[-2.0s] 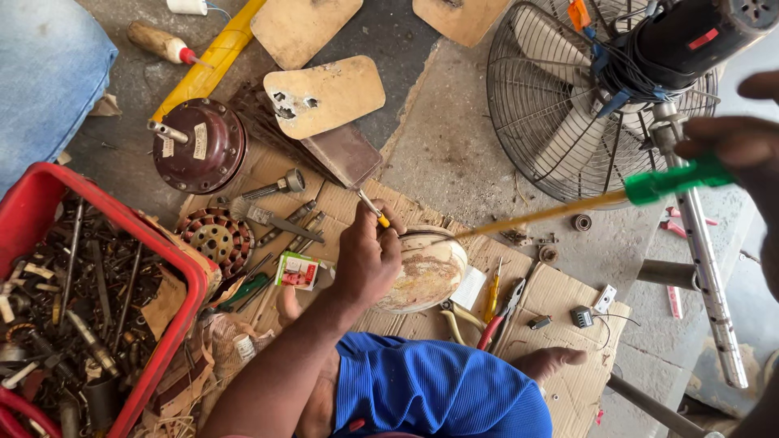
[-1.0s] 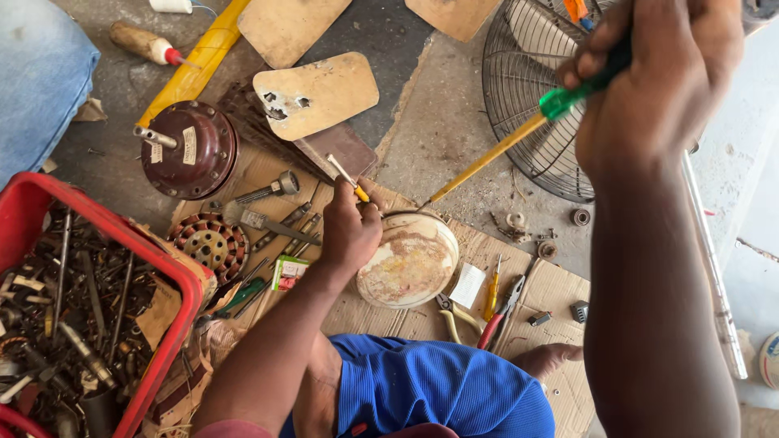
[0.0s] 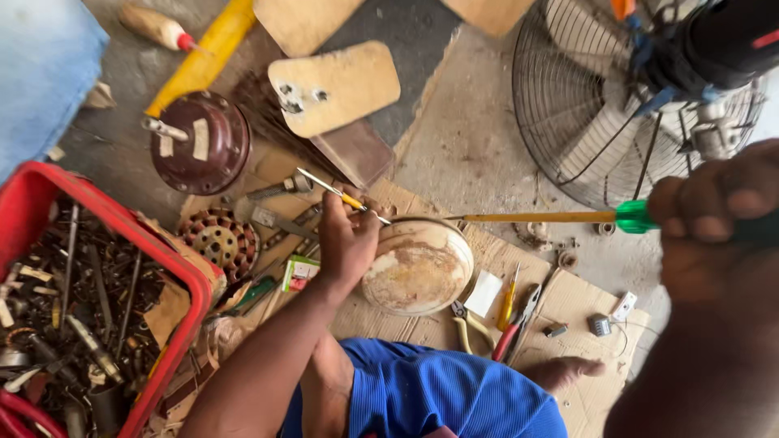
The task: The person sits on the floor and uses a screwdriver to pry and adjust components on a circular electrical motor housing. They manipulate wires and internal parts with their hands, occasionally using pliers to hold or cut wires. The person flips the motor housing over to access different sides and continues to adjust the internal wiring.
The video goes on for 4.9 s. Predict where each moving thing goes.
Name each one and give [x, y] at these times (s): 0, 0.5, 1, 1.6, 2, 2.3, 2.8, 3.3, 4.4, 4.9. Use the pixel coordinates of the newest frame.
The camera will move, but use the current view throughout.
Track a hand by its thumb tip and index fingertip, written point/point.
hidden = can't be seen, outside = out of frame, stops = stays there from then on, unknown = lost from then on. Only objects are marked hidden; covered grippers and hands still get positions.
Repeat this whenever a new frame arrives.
cream round fan motor housing: [417, 265] [414, 248] [418, 260] [417, 268] [421, 249] [423, 250] [423, 270] [435, 269] [420, 270] [426, 268]
long yellow screwdriver with green handle: [596, 217] [606, 151] [576, 228] [627, 210] [626, 230] [630, 250] [639, 193] [677, 306] [616, 302] [612, 389]
small yellow-grip metal screwdriver: [348, 200] [339, 186] [343, 203] [342, 186] [342, 179] [345, 180] [346, 197] [347, 211] [345, 192] [339, 202]
left hand: [372, 211]/[356, 195] [361, 202]/[349, 184] [365, 211]/[351, 194] [366, 202]/[350, 177] [363, 196]/[351, 177] [367, 199]/[356, 173] [372, 220]/[360, 195] [379, 226]/[364, 209] [367, 218]/[357, 193] [378, 224]/[358, 205]
right hand: outside/[753, 214] [731, 58]/[711, 93] [771, 229]/[688, 245] [703, 184]/[721, 183] [658, 209]/[659, 201] [654, 230]/[643, 224] [552, 216]/[541, 221] [543, 270]/[560, 284] [559, 297]/[562, 298] [546, 334]/[548, 344]

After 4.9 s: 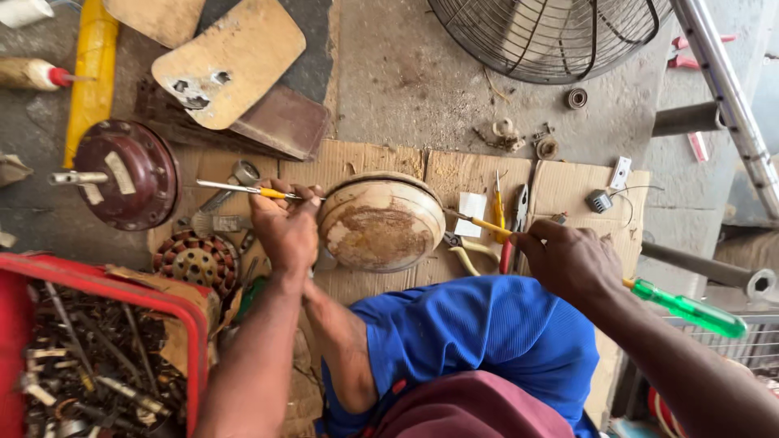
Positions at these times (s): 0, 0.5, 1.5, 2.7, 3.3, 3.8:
cream round fan motor housing: [381, 223] [379, 231] [382, 210] [374, 203] [379, 204] [382, 208]
long yellow screwdriver with green handle: [596, 271] [593, 244] [591, 248] [572, 215] [572, 203] [572, 200]
small yellow-grip metal screwdriver: [268, 192] [267, 191] [259, 204] [259, 194] [254, 197] [264, 211]
left hand: [318, 197]/[287, 187] [295, 188]/[288, 186] [295, 203]/[282, 202] [276, 189]/[284, 200] [290, 207]/[295, 201] [298, 215]/[297, 214]
right hand: [520, 242]/[528, 248] [518, 231]/[534, 237] [522, 227]/[529, 230] [512, 202]/[532, 213] [525, 198]/[536, 205] [529, 200]/[545, 207]

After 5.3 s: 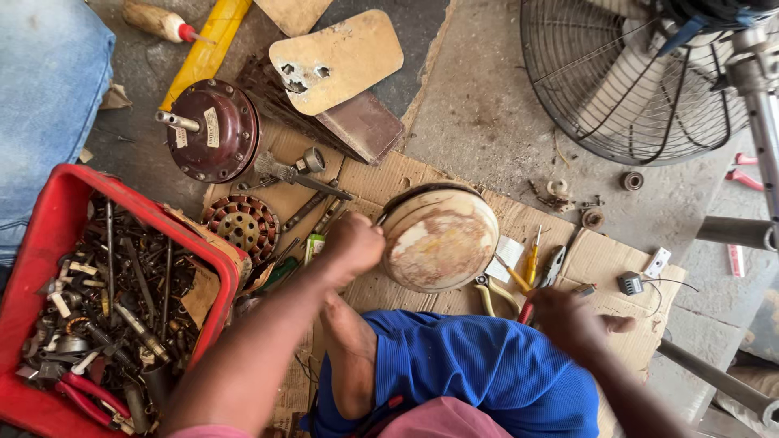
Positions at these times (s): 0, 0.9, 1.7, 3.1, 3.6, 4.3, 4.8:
cream round fan motor housing: [438, 236] [439, 234] [439, 266] [447, 281] [439, 279] stops
long yellow screwdriver with green handle: [548, 310] [524, 266] [535, 335] stops
left hand: [376, 227]/[368, 242] [378, 217]/[369, 225] [388, 250]/[379, 274] [407, 282]/[399, 263] [402, 282]/[392, 259] [405, 297]/[393, 259] [406, 279]/[394, 257]
right hand: [535, 298]/[531, 302] [519, 244]/[527, 236] [491, 249]/[490, 255] [518, 282]/[485, 261] [507, 282]/[477, 258] [507, 286]/[476, 257] [505, 274]/[476, 257]

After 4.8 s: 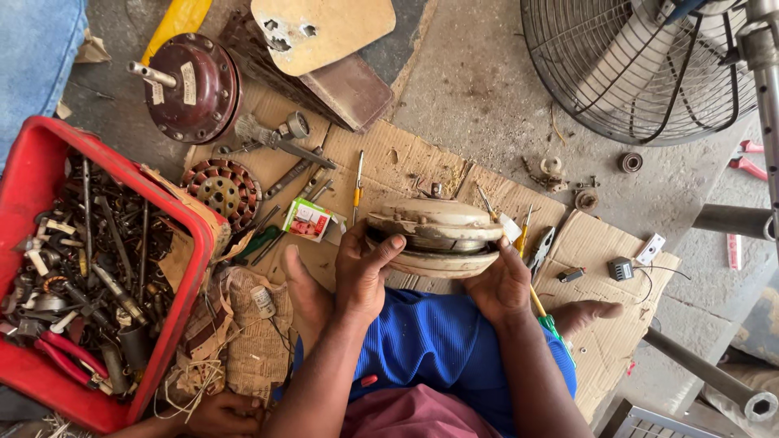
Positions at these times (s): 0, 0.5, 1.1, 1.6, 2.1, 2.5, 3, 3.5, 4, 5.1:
cream round fan motor housing: [435, 237] [434, 251] [437, 244] [446, 250] [453, 252] [456, 242] [452, 237] [452, 237] [434, 258] [432, 240]
left hand: [397, 239]/[387, 215] [396, 272]/[381, 223] [407, 252]/[387, 225] [416, 261]/[393, 235] [430, 265]/[397, 250] [420, 247]/[403, 242] [418, 241]/[400, 244] [414, 239]/[395, 232] [367, 228]/[391, 221] [380, 228]/[383, 219]
right hand: [504, 238]/[475, 219] [503, 265]/[474, 232] [509, 249]/[485, 230] [512, 248]/[484, 230] [519, 250]/[486, 231] [530, 242]/[495, 222] [526, 235]/[489, 217] [521, 238]/[477, 226] [514, 245]/[472, 236] [472, 250]/[475, 224]

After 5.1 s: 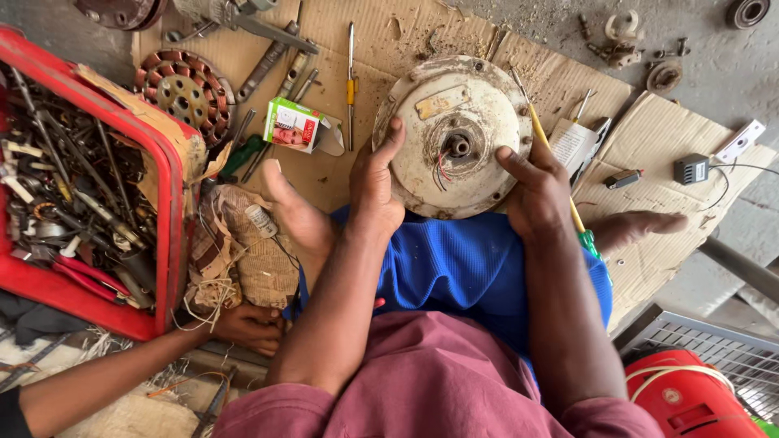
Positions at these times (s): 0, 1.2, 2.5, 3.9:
cream round fan motor housing: [455, 137] [445, 123] [466, 118] [466, 118]
left hand: [390, 124]/[394, 110] [408, 145]/[419, 151] [429, 156]/[423, 159] [459, 153]/[461, 142]
right hand: [506, 150]/[512, 114] [463, 168]/[468, 182] [463, 176]/[470, 171] [484, 184]/[488, 160]

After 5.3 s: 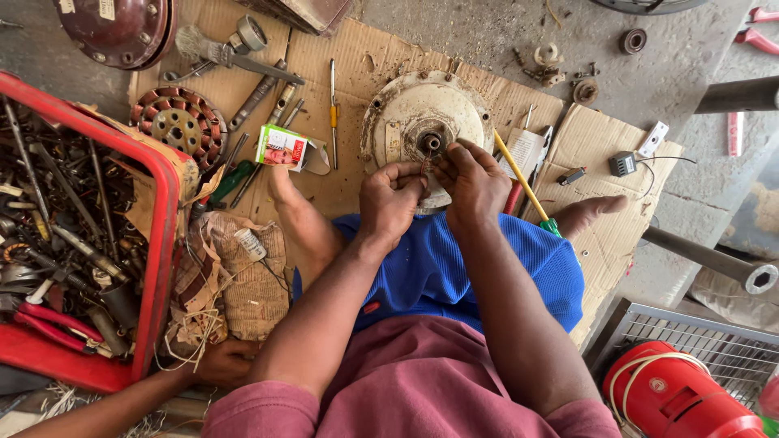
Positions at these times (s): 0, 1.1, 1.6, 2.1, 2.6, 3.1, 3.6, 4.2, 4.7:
left hand: [423, 180]/[424, 169] [420, 178]/[422, 168] [423, 177]/[424, 168] [427, 94]/[397, 57] [408, 123]/[345, 117] [390, 136]/[350, 150] [390, 135]/[354, 148] [391, 132]/[350, 146] [408, 126]/[391, 110]
right hand: [456, 147]/[455, 143] [441, 161]/[440, 163] [434, 161]/[436, 154] [424, 158]/[429, 147] [439, 154]/[445, 144] [441, 145]/[442, 138] [440, 151]/[434, 136] [434, 147]/[435, 133] [429, 146]/[429, 130]

